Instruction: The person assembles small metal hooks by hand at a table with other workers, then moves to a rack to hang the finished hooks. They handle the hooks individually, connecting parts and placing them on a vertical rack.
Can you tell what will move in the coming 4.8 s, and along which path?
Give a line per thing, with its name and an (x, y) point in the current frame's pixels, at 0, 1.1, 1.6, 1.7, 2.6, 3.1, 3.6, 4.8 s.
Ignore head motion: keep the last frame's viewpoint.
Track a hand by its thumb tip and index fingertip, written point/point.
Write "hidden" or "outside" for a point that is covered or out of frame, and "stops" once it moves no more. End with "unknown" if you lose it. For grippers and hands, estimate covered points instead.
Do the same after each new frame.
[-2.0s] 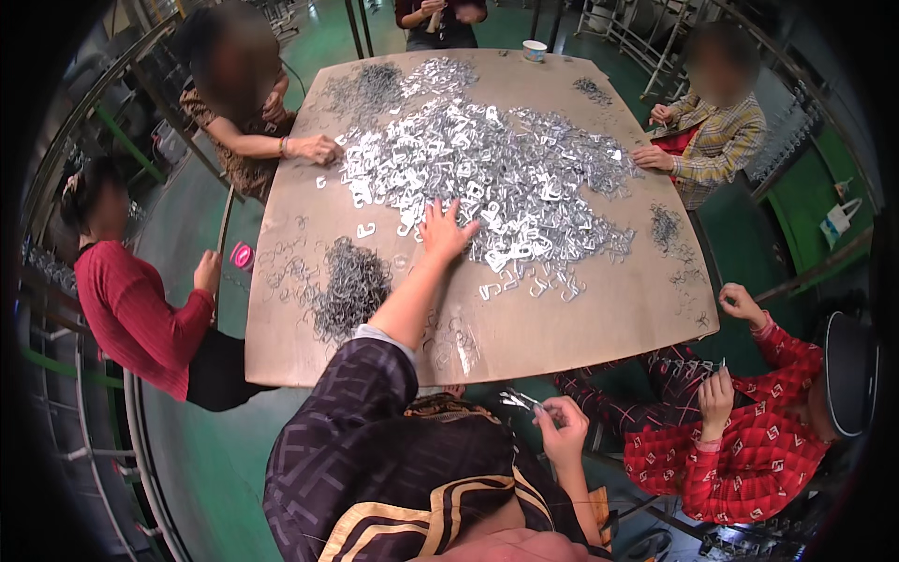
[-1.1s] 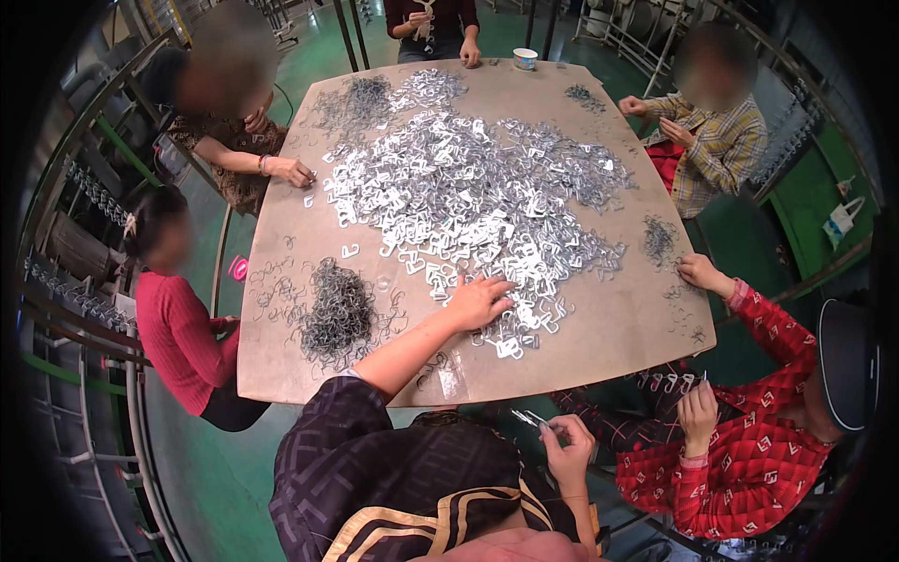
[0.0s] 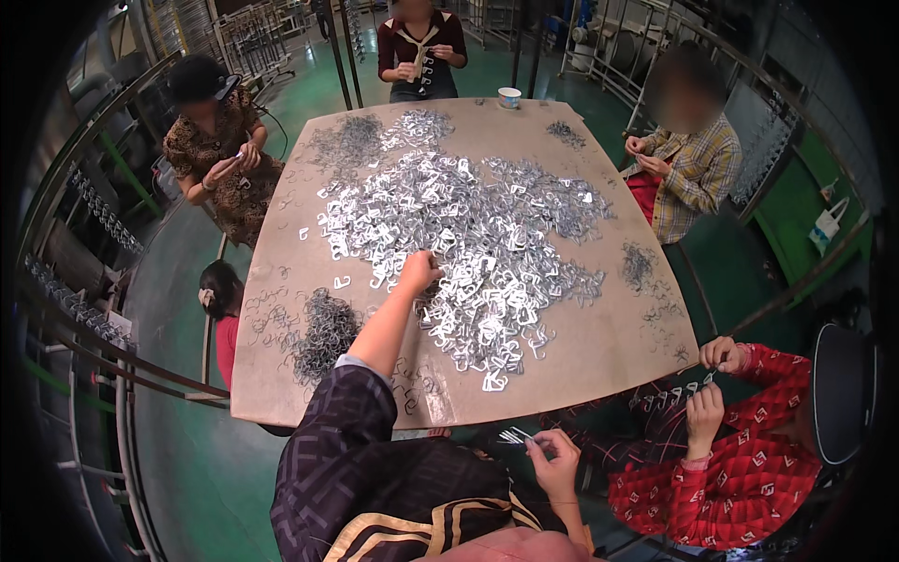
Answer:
chain of linked metal hooks: (517, 437) (513, 446) (508, 442) (504, 442) (489, 443) (488, 440) (477, 446) (478, 444)
left hand: (440, 274)/(432, 267) (462, 280)/(464, 270) (396, 362)/(395, 353) (385, 366)/(385, 359) (415, 388)/(411, 388) (476, 448)/(475, 442) (486, 452)/(482, 448) (489, 447)/(485, 442)
right hand: (531, 442)/(535, 442) (530, 452)/(535, 452) (525, 447)/(530, 444) (522, 446)/(527, 444) (502, 448)/(507, 444) (498, 443)/(503, 439) (512, 428)/(516, 421) (534, 374)/(534, 359)

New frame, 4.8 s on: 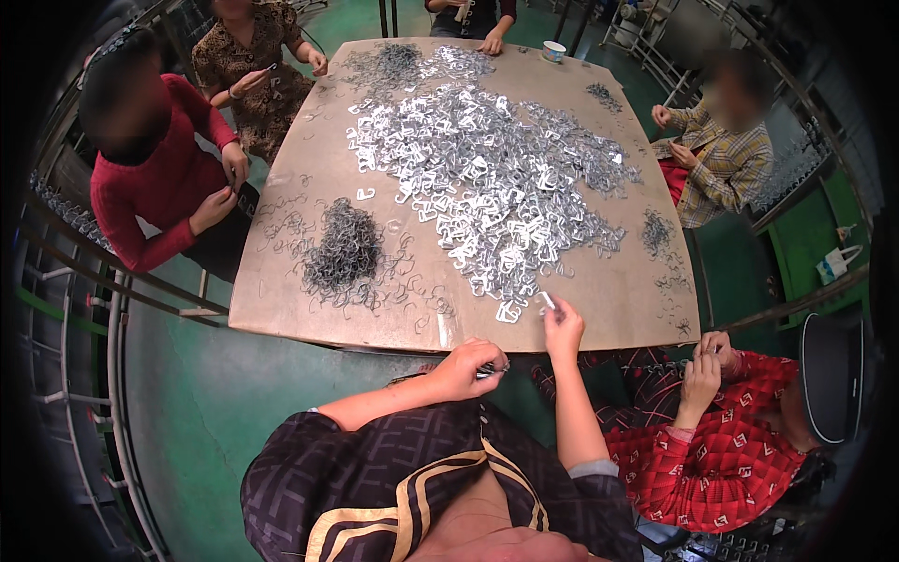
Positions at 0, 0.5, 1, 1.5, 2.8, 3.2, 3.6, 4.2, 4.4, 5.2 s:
chain of linked metal hooks: (487, 371) (496, 362) (498, 366) (505, 366) (497, 360) (486, 364) (482, 368) (482, 373) stops
flat silver metal hook: (546, 301) (509, 346) (511, 357) (518, 359) hidden hidden hidden hidden hidden hidden
flat silver metal hook: hidden hidden hidden hidden hidden hidden (527, 292) (542, 289) (547, 286) (541, 301)
left hand: (498, 375)/(495, 369) (502, 371)/(500, 363) (497, 378)/(499, 370) (404, 286)/(399, 283) (496, 365)/(492, 358) (498, 371)/(493, 365) (493, 374)/(487, 369) (492, 379)/(487, 374) (492, 381)/(487, 376) (497, 378)/(493, 372)
right hand: (547, 312)/(549, 297) (519, 354)/(516, 339) (516, 366)/(516, 347) (522, 372)/(524, 352) (506, 368)/(513, 344) (521, 321)/(532, 309) (514, 295)/(528, 295) (534, 294)/(541, 284) (541, 292)/(547, 283) (540, 306)/(545, 301)

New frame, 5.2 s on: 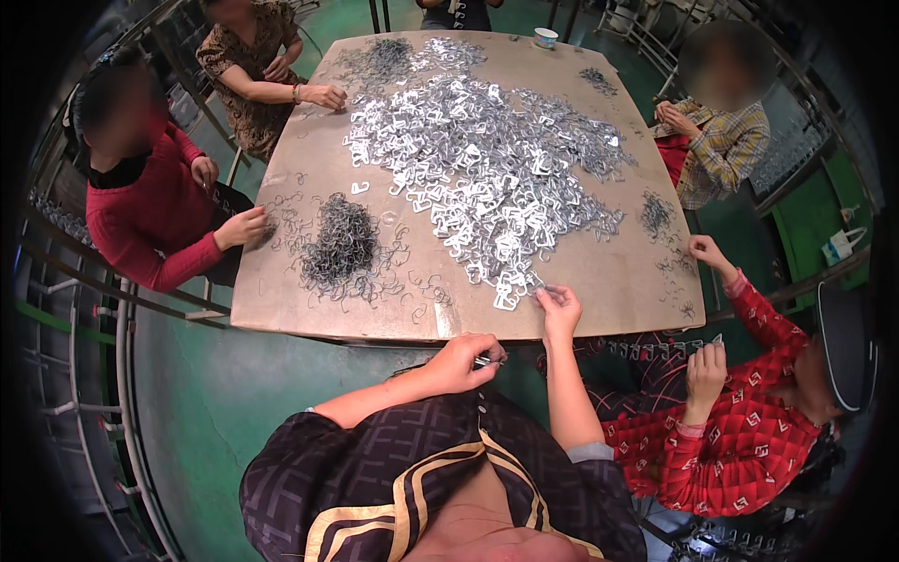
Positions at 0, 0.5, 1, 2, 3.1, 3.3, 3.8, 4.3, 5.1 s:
chain of linked metal hooks: (486, 361) (489, 341) (493, 345) (491, 346) (479, 347) (484, 343) (479, 343) (483, 344) (492, 345)
flat silver metal hook: (539, 287) (504, 324) (504, 332) hidden hidden hidden hidden hidden hidden
flat silver metal hook: hidden hidden hidden hidden (522, 307) (504, 324) (492, 331) (489, 335) hidden
left hand: (495, 366)/(491, 359) (499, 346)/(494, 340) (417, 289)/(418, 284) (496, 337)/(496, 338) (493, 352)/(491, 351) (496, 348)/(494, 346) (484, 346)/(481, 344) (422, 288)/(419, 288) (486, 344)/(488, 338)
right hand: (539, 291)/(544, 287) (516, 331)/(521, 325) (517, 343)/(522, 337) (512, 343)/(520, 328) (527, 307)/(528, 306) (514, 317)/(516, 321) (499, 340)/(504, 336) (497, 345)/(501, 340) (493, 347)/(497, 341)

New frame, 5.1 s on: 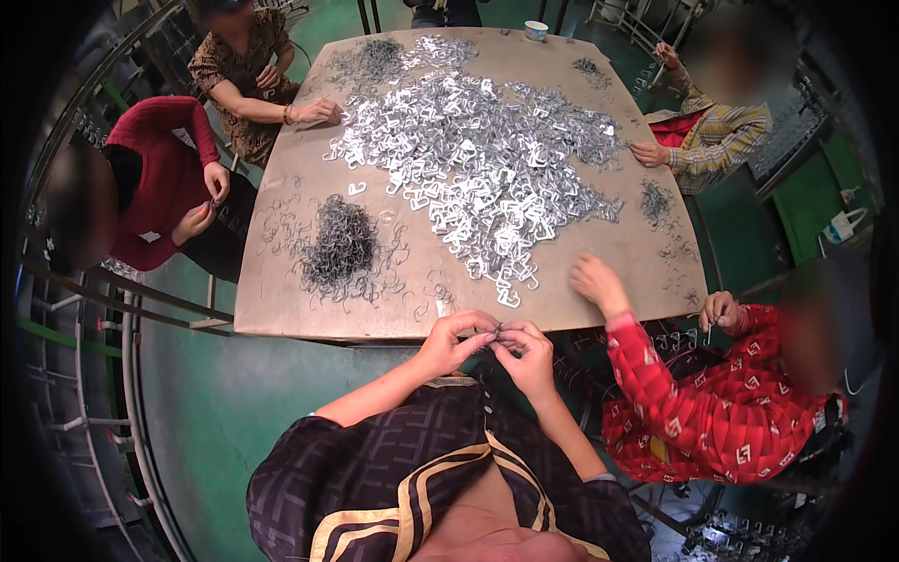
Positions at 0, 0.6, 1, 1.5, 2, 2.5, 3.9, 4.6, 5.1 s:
chain of linked metal hooks: (494, 340) (486, 352) (484, 352) (496, 339) (502, 343) (509, 339) (555, 341) (550, 379) (558, 365)
flat silver metal hook: (528, 280) (531, 276) (539, 281) (506, 322) (517, 330) (520, 330) hidden hidden hidden
small dark wire link: hidden hidden hidden hidden (434, 287) (436, 291) (559, 336) (564, 354) (561, 360)
left hand: (489, 339)/(490, 333) (498, 356)/(501, 351) (500, 354)/(503, 348) (504, 345)/(505, 339) (428, 298)/(428, 296) (435, 295)/(432, 294) (552, 336)/(551, 334) (558, 350)/(561, 349) (556, 361)/(559, 359)
right hand: (496, 342)/(499, 336) (521, 278)/(535, 269) (535, 286)/(542, 280) (519, 327)/(520, 325) (529, 335)/(533, 334) (528, 340)/(532, 336) (557, 350)/(562, 350) (558, 367)/(567, 365) (557, 376)/(565, 371)

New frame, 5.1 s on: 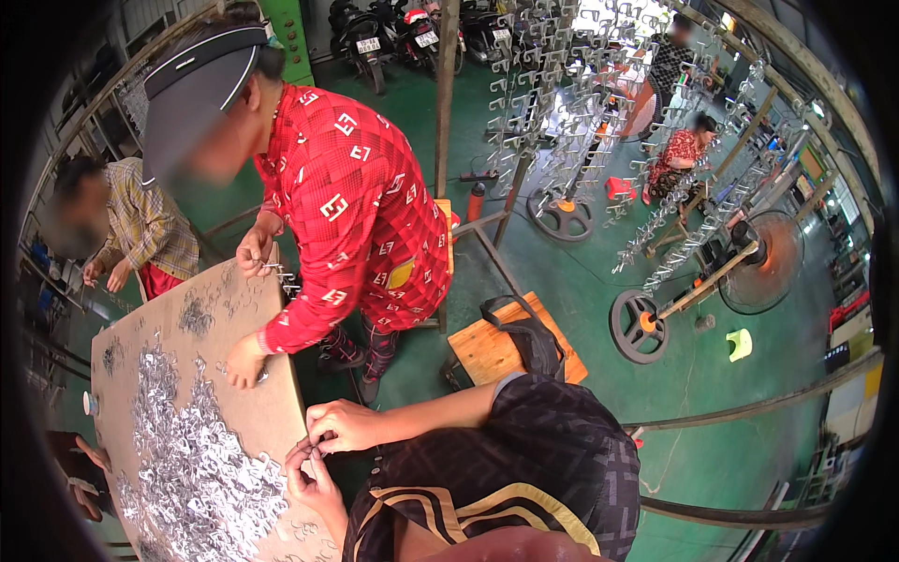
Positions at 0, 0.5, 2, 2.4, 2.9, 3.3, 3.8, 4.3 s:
chain of linked metal hooks: (315, 451) (335, 452) (320, 497) (317, 502) (314, 493) (299, 474) (303, 459) (299, 444)
left hand: (312, 452)/(309, 451) (331, 463)/(325, 464) (327, 489)/(319, 491) (315, 507)/(311, 509) (306, 524)/(304, 525) (292, 494)/(294, 496) (299, 467)/(297, 471) (292, 447)/(290, 452)
right hand: (325, 451)/(319, 442) (328, 434)/(325, 429) (301, 480)/(291, 484) (307, 480)/(296, 485) (316, 480)/(296, 481) (309, 473)/(284, 467) (316, 458)/(291, 447) (314, 445)/(292, 431)

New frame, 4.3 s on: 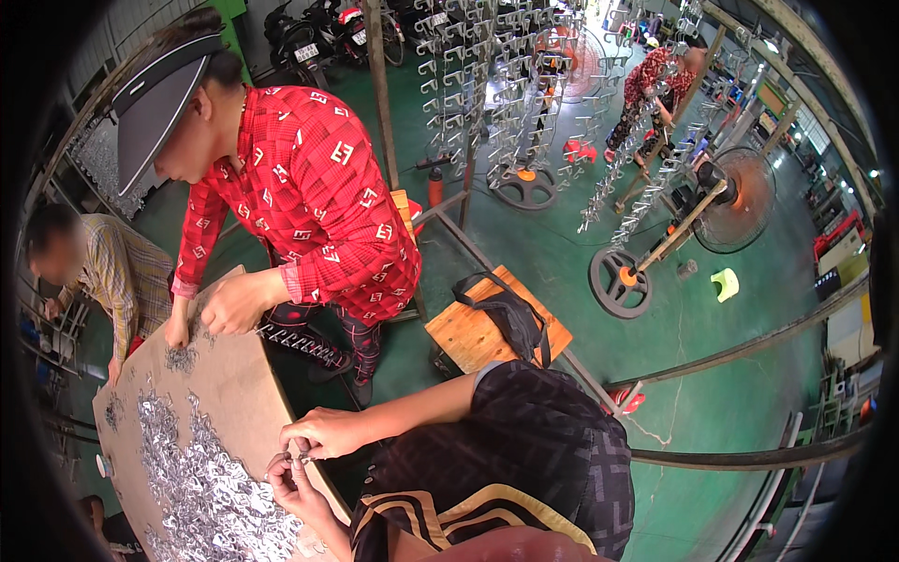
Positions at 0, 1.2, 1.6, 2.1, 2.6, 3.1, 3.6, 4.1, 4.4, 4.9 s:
chain of linked metal hooks: (299, 458) (339, 497) (350, 510) (342, 510) (331, 504) (332, 505) (327, 498) (320, 484) (314, 487) (308, 439)
flat silver metal hook: hidden (303, 493) (307, 492) (295, 471) (311, 503) (308, 501) (313, 495) (299, 481) hidden hidden
small dark wire link: hidden hidden hidden hidden hidden hidden hidden (298, 552) (293, 479) (289, 417)
left hand: (293, 462)/(293, 467) (345, 487)/(337, 492) (355, 498)/(350, 504) (347, 498)/(340, 503) (330, 494)/(326, 500) (328, 495)/(326, 499) outside (305, 549)/(305, 549) (300, 487)/(295, 483) (296, 427)/(295, 424)
right hand: (314, 456)/(290, 446) (307, 451)/(298, 445) (322, 491)/(305, 488) (303, 469)/(296, 467) (307, 489)/(307, 487) (310, 487)/(308, 484) (315, 477)/(310, 474) (311, 468)/(293, 464) (307, 463)/(282, 453) (309, 425)/(285, 408)

